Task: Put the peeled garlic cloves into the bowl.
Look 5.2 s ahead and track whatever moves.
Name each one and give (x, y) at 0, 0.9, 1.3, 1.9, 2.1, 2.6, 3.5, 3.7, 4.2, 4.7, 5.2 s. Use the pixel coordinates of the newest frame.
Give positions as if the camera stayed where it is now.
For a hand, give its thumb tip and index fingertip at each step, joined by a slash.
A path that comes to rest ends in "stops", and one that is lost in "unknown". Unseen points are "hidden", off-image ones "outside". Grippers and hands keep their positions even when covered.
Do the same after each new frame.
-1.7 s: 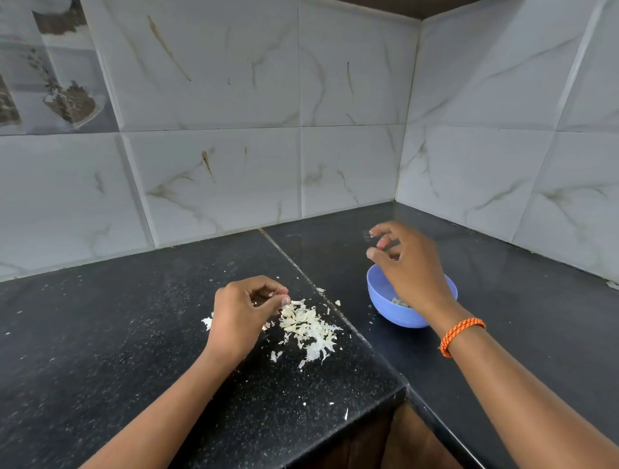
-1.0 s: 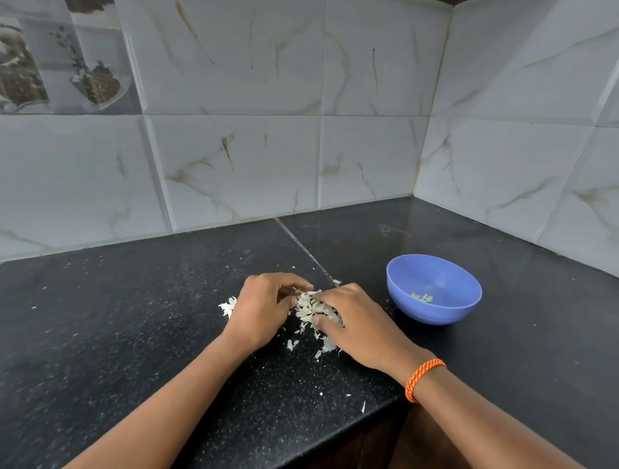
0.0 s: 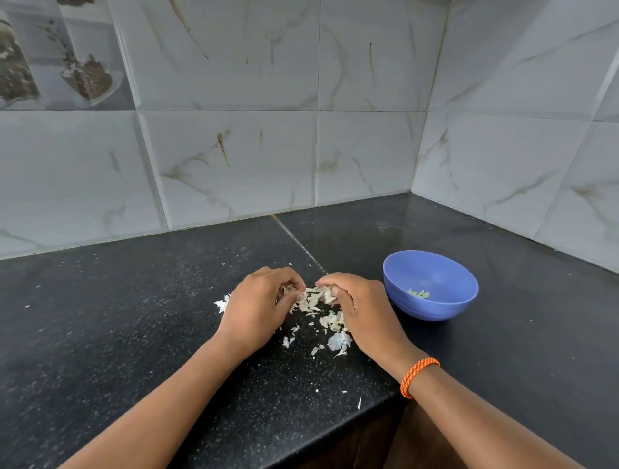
left hand: (300, 290)/(301, 287) (304, 286)/(302, 284) (314, 293)/(309, 288) (310, 291)/(308, 291) (302, 285)/(310, 288) (287, 286)/(308, 274) (297, 282)/(304, 273) (307, 275)/(292, 286) (298, 280)/(300, 273) (287, 269)/(295, 267) (288, 278)/(307, 258)
right hand: (336, 287)/(318, 281) (314, 296)/(323, 300) (317, 295)/(314, 283) (326, 290)/(323, 288) (326, 290)/(322, 290) (326, 291)/(322, 291) (328, 292)/(323, 292) (328, 293)/(321, 290) (324, 295)/(320, 291) (322, 295)/(319, 291) (322, 295)/(302, 270)

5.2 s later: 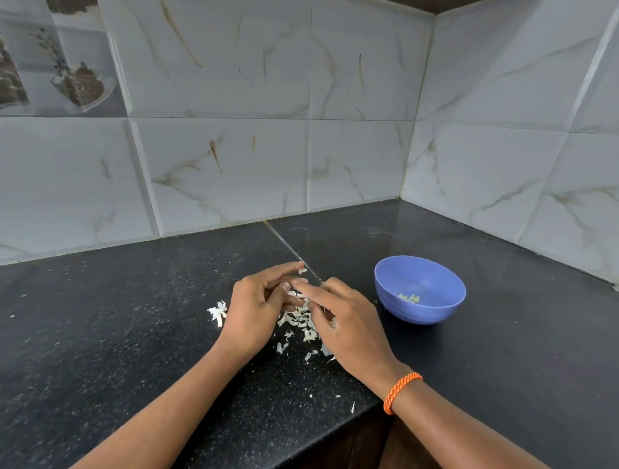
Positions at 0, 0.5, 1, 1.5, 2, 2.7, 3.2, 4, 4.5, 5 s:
small garlic clove: hidden hidden hidden hidden hidden hidden (309, 286) (328, 291) (317, 297) (315, 296)
left hand: (281, 284)/(300, 264) (285, 291)/(309, 277) (292, 285)/(299, 276) (298, 289)/(305, 263) (304, 293)/(305, 267) (290, 282)/(290, 275) (291, 285)/(281, 288) (302, 299)/(307, 295) (316, 299)/(314, 290) (310, 299)/(313, 296)
right hand: (315, 301)/(295, 276) (323, 294)/(316, 268) (322, 295)/(313, 280) (318, 299)/(308, 290) (316, 300)/(307, 294) (321, 294)/(314, 298) (316, 271)/(310, 279) (338, 289)/(329, 285) (327, 296)/(322, 271) (322, 296)/(321, 290)

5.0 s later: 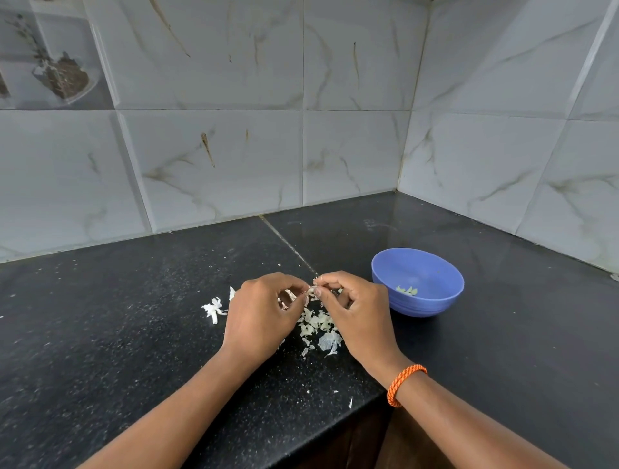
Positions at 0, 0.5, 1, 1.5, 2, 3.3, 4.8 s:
left hand: (306, 294)/(309, 291) (302, 291)/(309, 290) (303, 294)/(305, 303) (305, 293)/(311, 279) (307, 289)/(308, 290) (306, 286)/(305, 283) (306, 289)/(306, 298)
right hand: (319, 290)/(318, 284) (316, 292)/(313, 284) (316, 294)/(312, 287) (324, 287)/(321, 273) (315, 295)/(314, 277) (312, 291)/(326, 255) (312, 292)/(319, 258)

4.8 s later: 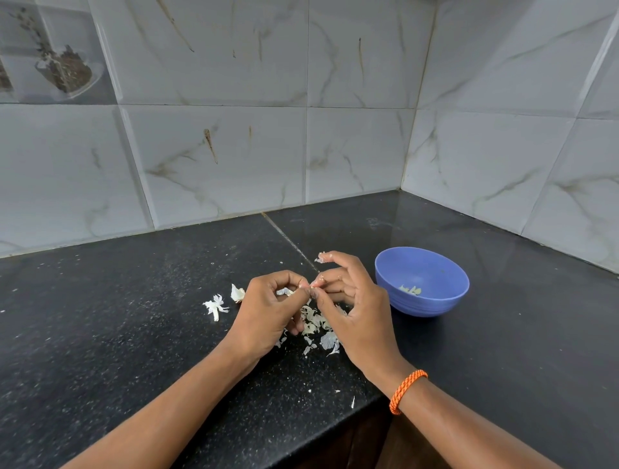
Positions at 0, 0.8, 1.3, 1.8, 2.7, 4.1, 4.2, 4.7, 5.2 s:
left hand: (308, 287)/(309, 296) (290, 284)/(295, 294) (303, 290)/(304, 283) (316, 288)/(313, 292) (313, 291)/(304, 295) (317, 292)/(311, 297) (316, 293)/(311, 299) (314, 293)/(308, 301) (304, 292)/(306, 301)
right hand: (315, 290)/(323, 255) (326, 281)/(339, 258) (325, 283)/(337, 256) (318, 287)/(335, 259) (318, 287)/(331, 259) (321, 287)/(324, 261) (322, 286)/(322, 263) (318, 286)/(323, 260) (319, 289)/(324, 259)

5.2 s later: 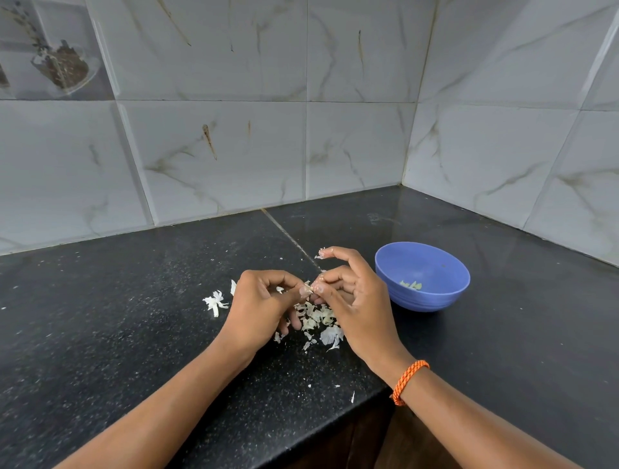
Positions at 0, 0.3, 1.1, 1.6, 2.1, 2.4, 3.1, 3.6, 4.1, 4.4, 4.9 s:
small garlic clove: (309, 288) (310, 285) (310, 285) (310, 287) (309, 290) (309, 288) (313, 277) (312, 279) (310, 280) (311, 284) (320, 280)
left hand: (304, 288)/(306, 297) (307, 287)/(308, 300) (304, 282)/(305, 287) (304, 285)/(306, 283) (306, 284)/(304, 290) (307, 282)/(301, 291) (299, 280)/(306, 282) (314, 279)/(315, 289) (307, 280)/(307, 290) (313, 284)/(308, 289) (293, 286)/(290, 286)
right hand: (319, 284)/(324, 254) (321, 281)/(330, 251) (317, 287)/(319, 254) (313, 286)/(321, 254) (311, 288)/(320, 253) (311, 289)/(320, 257) (323, 277)/(335, 252) (322, 279)/(342, 249) (316, 281)/(327, 256) (313, 282)/(326, 255) (325, 276)/(340, 250)

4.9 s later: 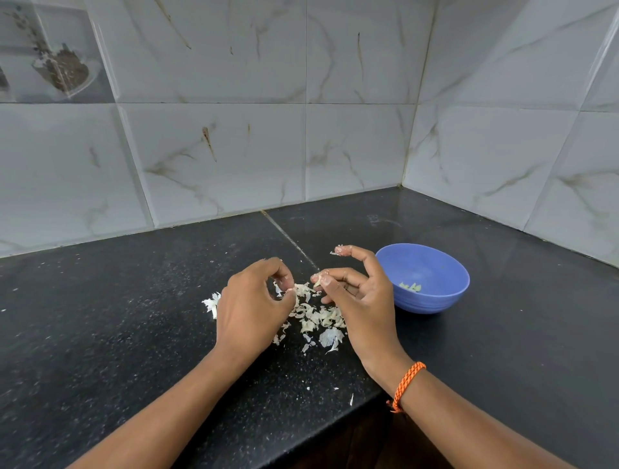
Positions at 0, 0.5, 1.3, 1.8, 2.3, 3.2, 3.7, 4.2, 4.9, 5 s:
small garlic clove: (318, 281) (314, 283) (310, 286) (307, 289) hidden hidden (307, 289) (306, 291) (311, 288) (310, 286)
left hand: (292, 288)/(289, 288) (305, 292)/(300, 289) (306, 286)/(307, 286) (308, 291)/(295, 297) (290, 283)/(305, 278) (262, 269)/(280, 256) (312, 295)/(307, 290) (305, 292)/(298, 297) (311, 292)/(305, 295) (309, 290)/(307, 293)
right hand: (324, 278)/(339, 252) (318, 284)/(337, 257) (318, 282)/(319, 267) (317, 291)/(313, 285) (310, 298)/(308, 299) (288, 293)/(279, 299) (312, 287)/(317, 274) (311, 290)/(317, 268) (315, 290)/(320, 253) (316, 289)/(320, 253)

